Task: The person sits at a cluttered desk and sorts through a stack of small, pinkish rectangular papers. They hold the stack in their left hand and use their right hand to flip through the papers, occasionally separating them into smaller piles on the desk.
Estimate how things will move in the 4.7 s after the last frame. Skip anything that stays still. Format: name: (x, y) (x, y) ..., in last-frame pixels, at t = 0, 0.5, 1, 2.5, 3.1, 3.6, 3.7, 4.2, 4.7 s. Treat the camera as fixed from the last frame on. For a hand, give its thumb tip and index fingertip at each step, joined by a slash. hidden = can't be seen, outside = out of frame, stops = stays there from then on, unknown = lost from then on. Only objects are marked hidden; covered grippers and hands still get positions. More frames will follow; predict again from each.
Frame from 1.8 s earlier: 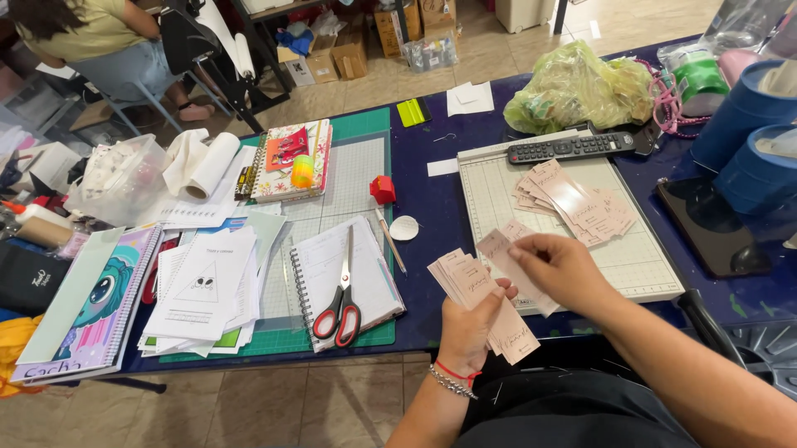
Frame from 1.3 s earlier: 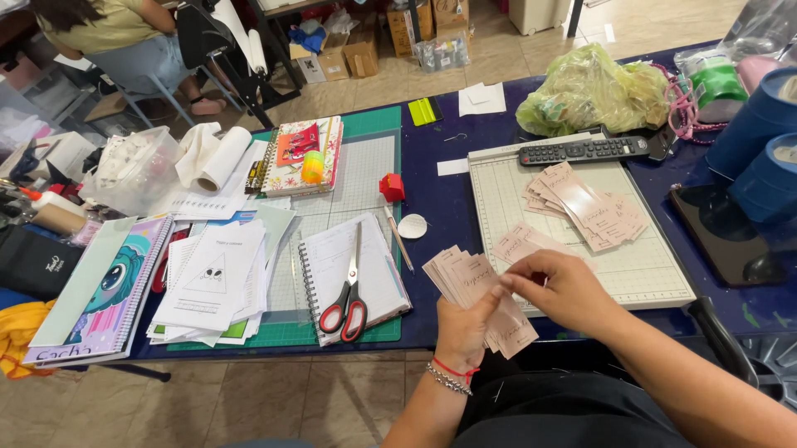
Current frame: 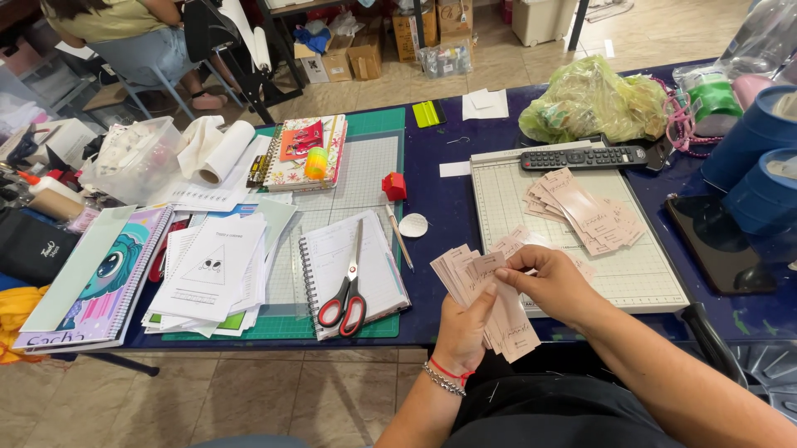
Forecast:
stack of pink paper cards: (481, 300) (465, 295) (461, 296) (476, 300) (484, 303) (481, 306) (481, 304) (473, 295) (466, 295)
pink paper card: (501, 296) (548, 243) hidden hidden hidden hidden hidden hidden hidden
pink paper card: hidden hidden hidden (507, 303) (545, 267) hidden hidden hidden hidden
pink paper card: hidden hidden hidden hidden hidden (522, 271) (529, 267) (540, 268) hidden
left hand: (495, 284)/(494, 264) (471, 280)/(469, 267) (464, 281)/(463, 268) (508, 290)/(489, 270) (493, 288)/(480, 271) (494, 289)/(486, 274) (490, 295)/(485, 275) (495, 287)/(486, 266) (493, 289)/(479, 265)
right hand: (498, 271)/(503, 278) (545, 228)/(546, 220) (537, 293)/(539, 272) (516, 322)/(524, 311) (542, 270)/(545, 252) (527, 271)/(527, 259) (537, 259)/(535, 250) (502, 321)/(512, 316) (507, 319)/(514, 306)

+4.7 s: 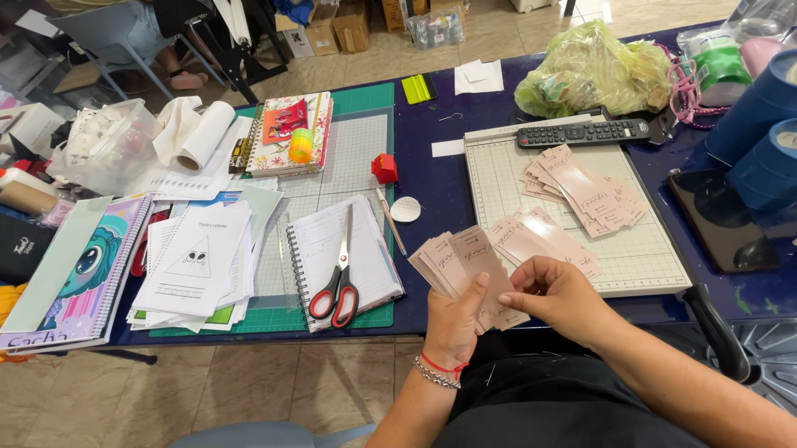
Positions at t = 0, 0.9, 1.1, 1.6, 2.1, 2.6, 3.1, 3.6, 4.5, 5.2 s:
pink paper card: (488, 275) (537, 245) (537, 245) hidden hidden hidden hidden hidden hidden hidden
pink paper card: hidden (479, 272) (484, 273) (516, 246) hidden hidden hidden hidden hidden hidden
pink paper card: hidden hidden hidden (478, 269) (512, 287) (503, 282) (531, 247) (532, 249) hidden hidden
pink paper card: hidden hidden hidden hidden hidden hidden hidden (467, 275) (523, 252) (525, 242)
left hand: (486, 273)/(471, 249) (484, 268)/(458, 248) (492, 268)/(467, 245) (480, 266)/(460, 248) (510, 294)/(496, 277) (495, 279)/(484, 268) (477, 276)/(478, 258) (473, 271)/(473, 256) (481, 276)/(481, 259) (508, 281)/(486, 256)
right hand: (501, 303)/(508, 289) (507, 272)/(511, 260) (498, 290)/(504, 283) (530, 246)/(534, 237) (503, 242)/(502, 241) (534, 314)/(539, 326) (524, 267)/(530, 267) (517, 320)/(525, 320) (517, 242)/(524, 232) (493, 274)/(500, 267)

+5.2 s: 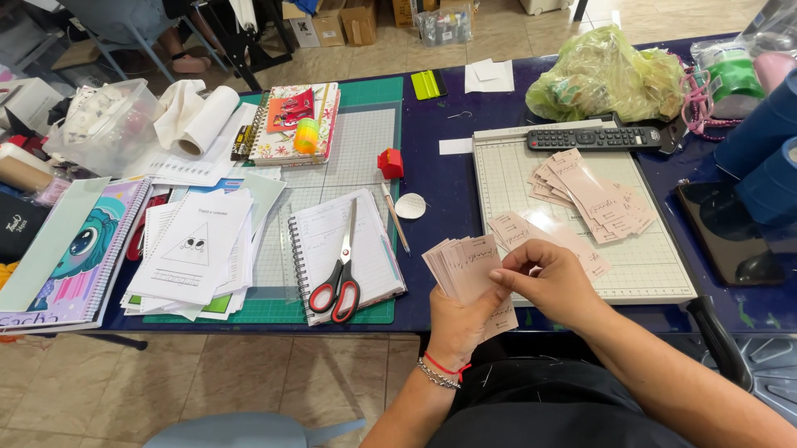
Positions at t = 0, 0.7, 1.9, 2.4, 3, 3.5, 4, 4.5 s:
pink paper card: (488, 281) (527, 259) (525, 247) hidden hidden hidden hidden hidden
pink paper card: hidden hidden (483, 284) (533, 254) hidden hidden hidden hidden
pink paper card: hidden hidden hidden hidden (487, 288) (497, 287) (532, 254) hidden
pink paper card: hidden hidden hidden hidden hidden hidden (485, 281) (528, 252)
left hand: (513, 282)/(492, 257) (481, 272)/(476, 257) (504, 281)/(485, 259) (485, 278)/(485, 267) (507, 285)/(490, 263) (483, 267)/(489, 258) (481, 272)/(471, 258) (481, 278)/(487, 259)
right hand: (497, 275)/(504, 268) (523, 249)/(532, 232) (492, 266)/(497, 255) (528, 246)/(536, 228) (494, 275)/(498, 268) (498, 270)/(504, 267) (520, 244)/(526, 231) (522, 245)/(528, 229)

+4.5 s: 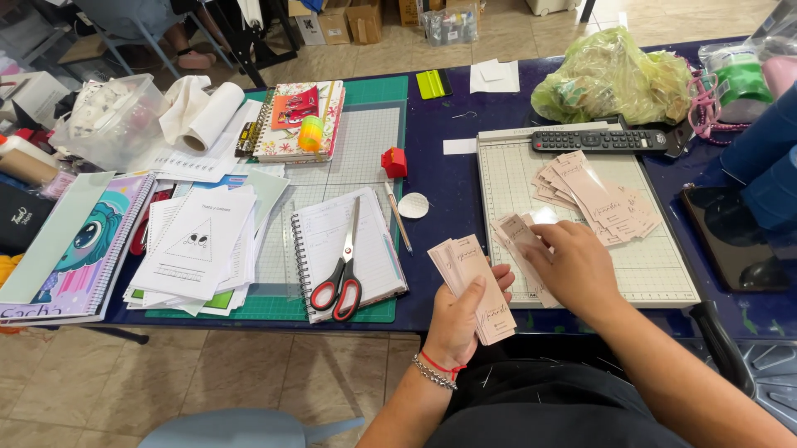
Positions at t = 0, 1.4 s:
left hand: (486, 278)/(492, 259) (507, 286)/(500, 265)
right hand: (527, 245)/(534, 229) (498, 275)/(511, 277)

